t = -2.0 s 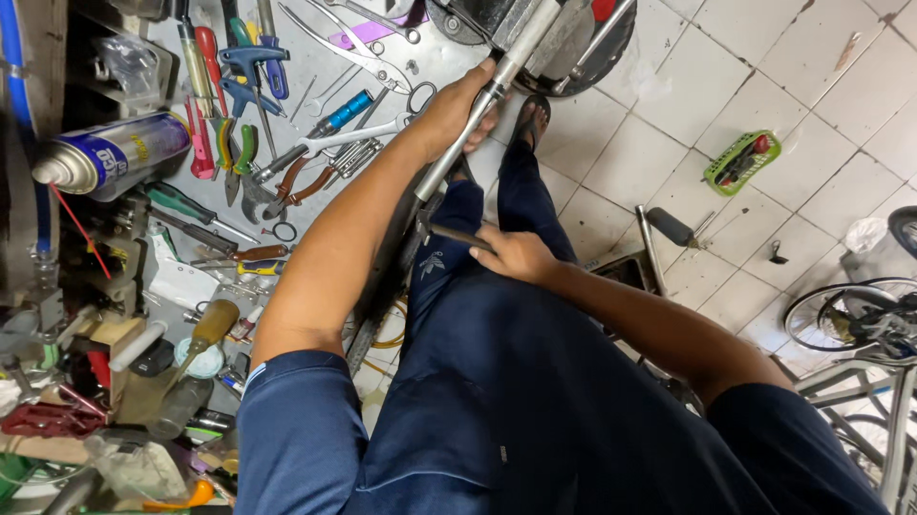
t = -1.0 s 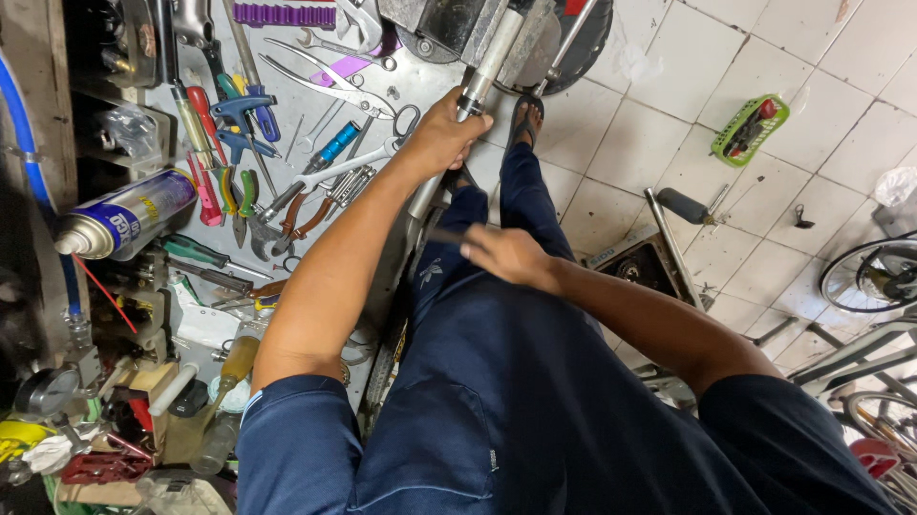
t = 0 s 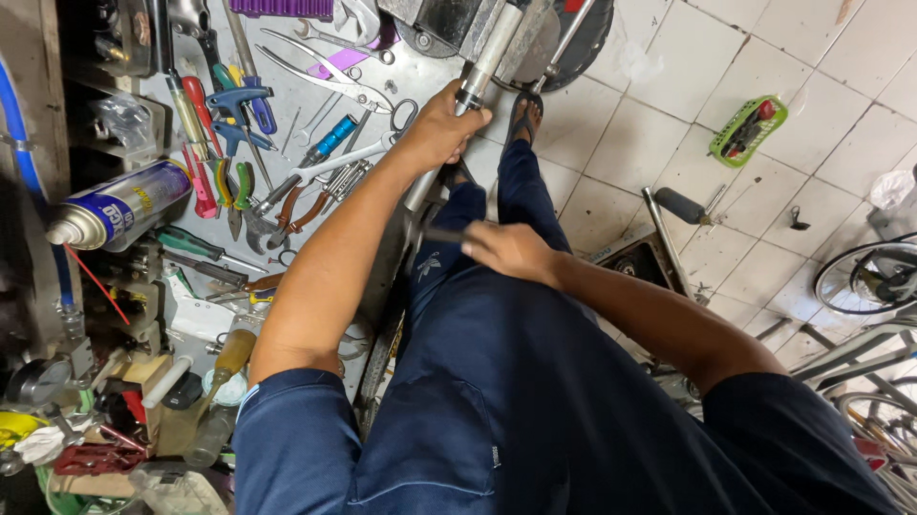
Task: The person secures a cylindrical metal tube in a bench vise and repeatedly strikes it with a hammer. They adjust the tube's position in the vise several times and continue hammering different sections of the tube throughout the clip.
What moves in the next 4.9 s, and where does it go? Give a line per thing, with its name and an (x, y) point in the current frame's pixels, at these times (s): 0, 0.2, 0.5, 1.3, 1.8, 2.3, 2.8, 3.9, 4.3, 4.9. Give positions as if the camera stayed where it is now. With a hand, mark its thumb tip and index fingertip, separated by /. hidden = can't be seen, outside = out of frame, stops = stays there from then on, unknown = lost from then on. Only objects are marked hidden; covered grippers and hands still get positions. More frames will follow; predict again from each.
silver metal tube: (466, 103) (466, 104) (465, 104) (467, 92) (474, 91) (470, 86) (472, 82) (474, 77) (473, 84) (474, 89)
dark-handled hammer: (444, 235) (451, 226) (511, 198) (530, 100) (515, 92) (504, 76) (540, 62) (542, 103) (566, 71) (537, 130)
left hand: (487, 115)/(478, 106) (487, 115)/(481, 98) (455, 136)/(460, 129) (488, 100)/(472, 110) (484, 101)/(470, 107) (483, 98)/(469, 99) (485, 106)/(458, 94) (490, 100)/(462, 101) (483, 102)/(461, 102) (473, 100)/(466, 107)
right hand: (466, 257)/(469, 244) (468, 248)/(468, 236) (526, 225)/(533, 219) (553, 126)/(547, 93) (556, 109)/(541, 76) (542, 84)/(523, 64) (563, 79)/(577, 75) (518, 110)/(517, 120) (527, 100)/(528, 123) (535, 117)/(538, 114)

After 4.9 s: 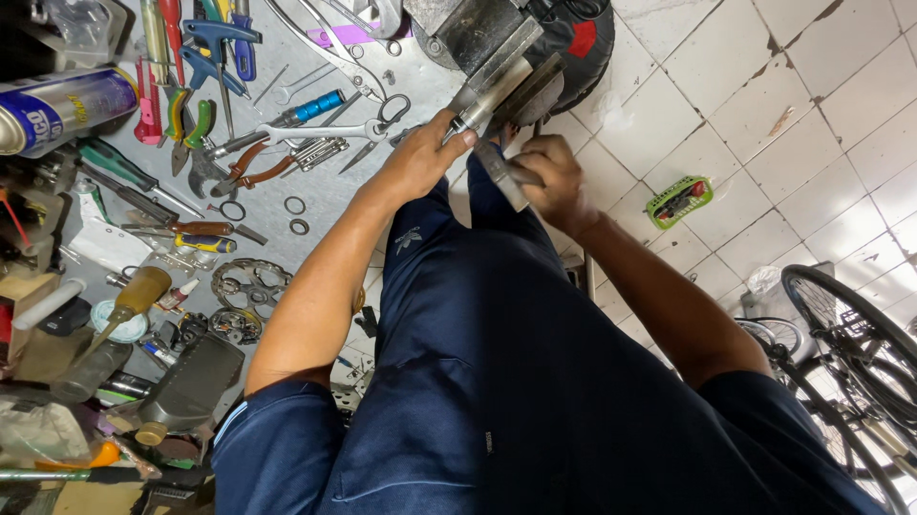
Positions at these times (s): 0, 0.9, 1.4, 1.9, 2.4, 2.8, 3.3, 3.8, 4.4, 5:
silver metal tube: (468, 120) (465, 122) (467, 122) (465, 122) (467, 127) (442, 148) (367, 180) (376, 217) (378, 265) (414, 281)
dark-handled hammer: (513, 175) (574, 102) (523, 147) (509, 137) (538, 143) (543, 146) (435, 162) (444, 181) (452, 266) (457, 298)
left hand: (465, 132)/(456, 131) (475, 142)/(454, 130) (475, 141)/(458, 129) (474, 143)/(460, 122) (476, 142)/(457, 125) (448, 184)/(430, 158) (394, 190)/(390, 175) (394, 250)/(391, 234) (406, 266)/(378, 252) (453, 279)/(423, 273)
right hand: (515, 164)/(518, 161) (581, 133)/(583, 118) (538, 173)/(532, 140) (536, 170)/(533, 134) (548, 177)/(546, 148) (530, 180)/(528, 174) (424, 201)/(415, 188) (416, 233)/(416, 231) (462, 281)/(453, 242) (483, 314)/(469, 277)

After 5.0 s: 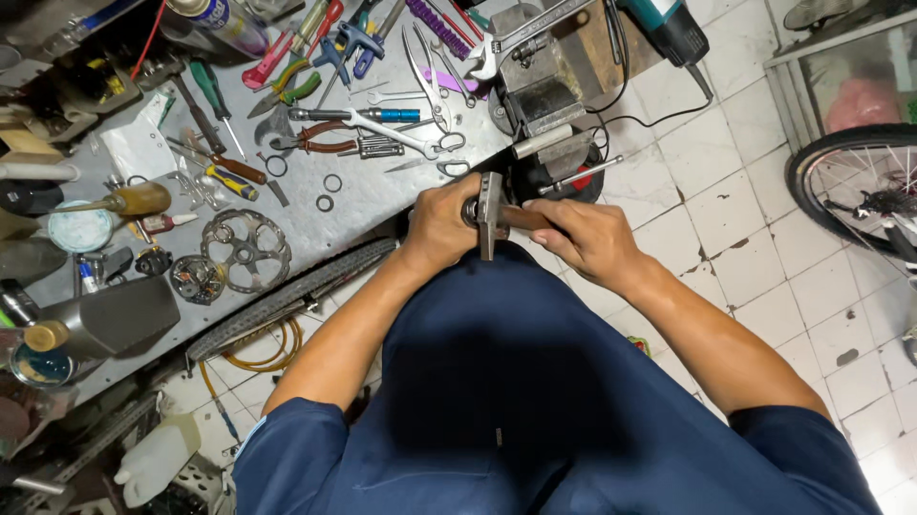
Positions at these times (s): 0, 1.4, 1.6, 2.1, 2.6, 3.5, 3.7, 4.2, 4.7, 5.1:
silver metal tube: (473, 212) (474, 184) (481, 192) (516, 154) (514, 156) (527, 146) (530, 145) (531, 148) (553, 219) (580, 299)
dark-handled hammer: (516, 217) (550, 188) (525, 192) (601, 186) (580, 205) (639, 175) (639, 161) (553, 197) (628, 210) (661, 324)
steel vise handle: (582, 175) (582, 175) (582, 175) (582, 175) (582, 175) (585, 179) (582, 179) (527, 197) (540, 196) (540, 196)
left hand: (504, 221)/(485, 205) (502, 195)/(483, 169) (505, 199)/(487, 180) (515, 184)/(499, 168) (507, 172)/(494, 164) (538, 151)/(518, 146) (535, 150)/(516, 152) (531, 156)/(515, 164) (547, 222)/(530, 230) (567, 298)/(554, 299)
right hand: (536, 232)/(530, 205) (559, 205)/(557, 182) (542, 213)/(541, 188) (605, 210)/(596, 205) (581, 225)/(573, 224) (634, 161)/(636, 156) (631, 149)/(618, 151) (535, 200)/(525, 205) (605, 206)/(607, 193) (637, 314)/(642, 307)

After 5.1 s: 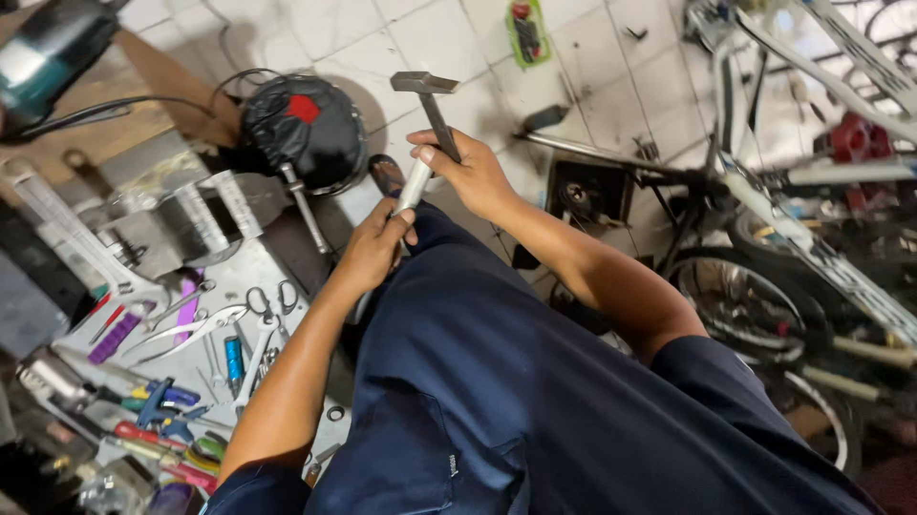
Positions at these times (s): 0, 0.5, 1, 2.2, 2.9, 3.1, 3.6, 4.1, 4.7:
silver metal tube: (407, 203) (436, 202) (307, 249) (192, 213) (195, 195) (195, 197) (199, 202) (206, 190) (169, 180)
dark-handled hammer: (434, 114) (477, 121) (280, 151) (233, 116) (194, 151) (172, 184) (168, 175) (152, 154) (124, 138)
left hand: (408, 213)/(413, 218) (437, 215)/(439, 219) (330, 260)/(317, 246) (208, 213)/(171, 193) (212, 189)/(196, 197) (215, 187)/(198, 196) (214, 192)/(195, 197) (226, 182)/(193, 187) (195, 176)/(175, 183)
right hand: (420, 148)/(414, 134) (461, 155)/(455, 141) (290, 191)/(275, 179) (269, 149)/(257, 144) (250, 151)/(202, 132) (232, 161)/(168, 157) (210, 170)/(156, 157) (210, 154)/(140, 142) (190, 152)/(137, 123)

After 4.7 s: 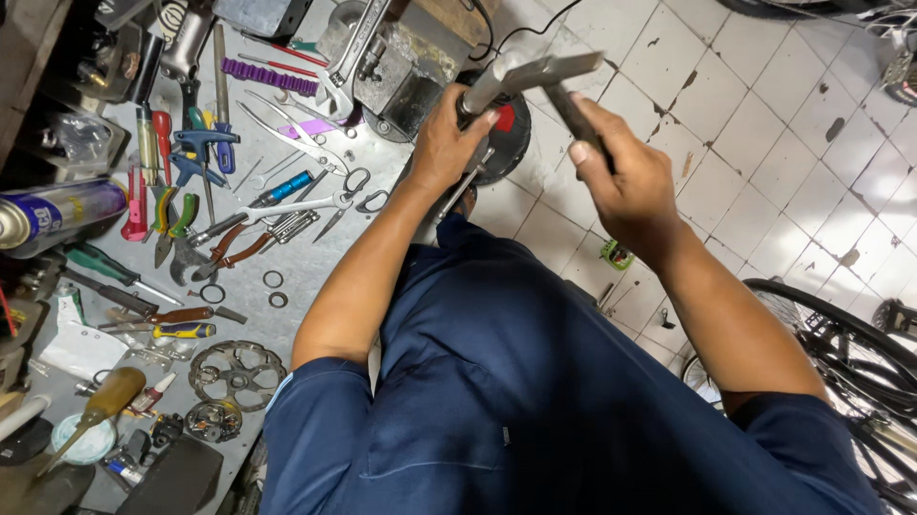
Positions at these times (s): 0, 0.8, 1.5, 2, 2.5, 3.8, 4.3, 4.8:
silver metal tube: (476, 99) (505, 174) (473, 142) (474, 127) (484, 121) (480, 130) (483, 138) (483, 145)
dark-handled hammer: (565, 103) (609, 81) (480, 100) (491, 92) (543, 116) (511, 92) (533, 103) (561, 148)
left hand: (494, 120)/(470, 101) (505, 206)/(515, 187) (492, 149)/(479, 127) (485, 147)/(472, 117) (482, 137)/(479, 110) (468, 151)/(457, 108) (481, 149)/(481, 121) (480, 151)/(478, 128)
right hand: (580, 154)/(577, 106) (589, 124)/(580, 108) (495, 136)/(502, 121) (497, 130)/(499, 115) (557, 150)/(556, 118) (498, 130)/(516, 118) (541, 142)/(539, 116) (584, 169)/(568, 141)

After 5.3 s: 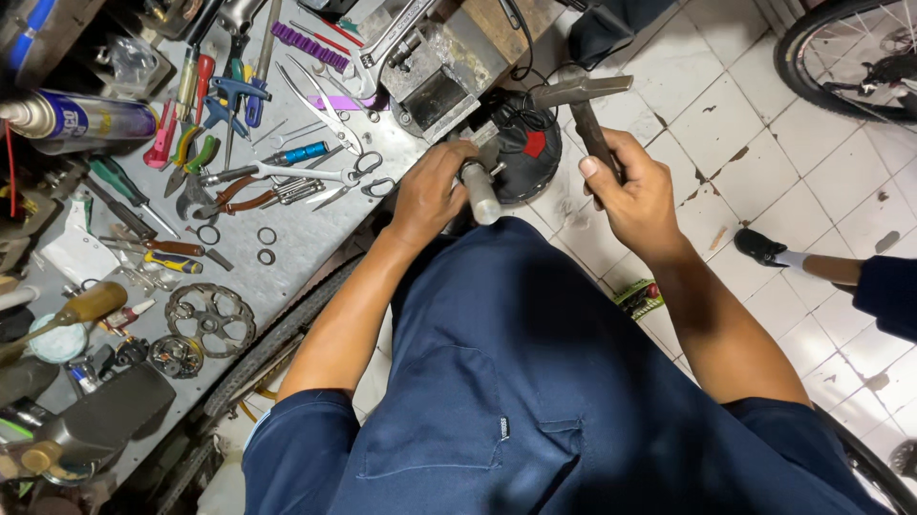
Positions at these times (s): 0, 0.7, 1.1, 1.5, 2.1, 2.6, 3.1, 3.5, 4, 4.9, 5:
silver metal tube: (477, 186) (439, 222) (427, 179) (423, 143) (429, 138) (427, 140) (414, 147) (402, 145) (399, 148) (426, 147) (428, 149)
dark-handled hammer: (589, 126) (530, 135) (533, 123) (549, 106) (521, 192) (472, 226) (517, 153) (475, 224) (466, 211) (513, 135) (506, 132)
steel vise handle: (469, 190) (469, 190) (469, 190) (469, 190) (469, 190) (457, 195) (503, 166) (461, 194) (486, 190) (491, 148) (491, 148)
left hand: (475, 172)/(480, 155) (434, 204)/(437, 189) (423, 201)/(407, 179) (429, 159)/(415, 139) (433, 156)/(418, 135) (431, 158)/(415, 135) (418, 159)/(403, 143) (395, 162)/(393, 154) (381, 154)/(397, 162) (421, 163)/(423, 156) (421, 165)/(422, 152)
right hand: (587, 162)/(584, 139) (531, 170)/(529, 149) (528, 159)/(525, 138) (551, 141)/(545, 120) (504, 200)/(520, 195) (479, 221)/(460, 217) (500, 150)/(500, 138) (468, 199)/(466, 203) (479, 191)/(473, 190) (519, 159)/(518, 150) (514, 154)/(512, 139)

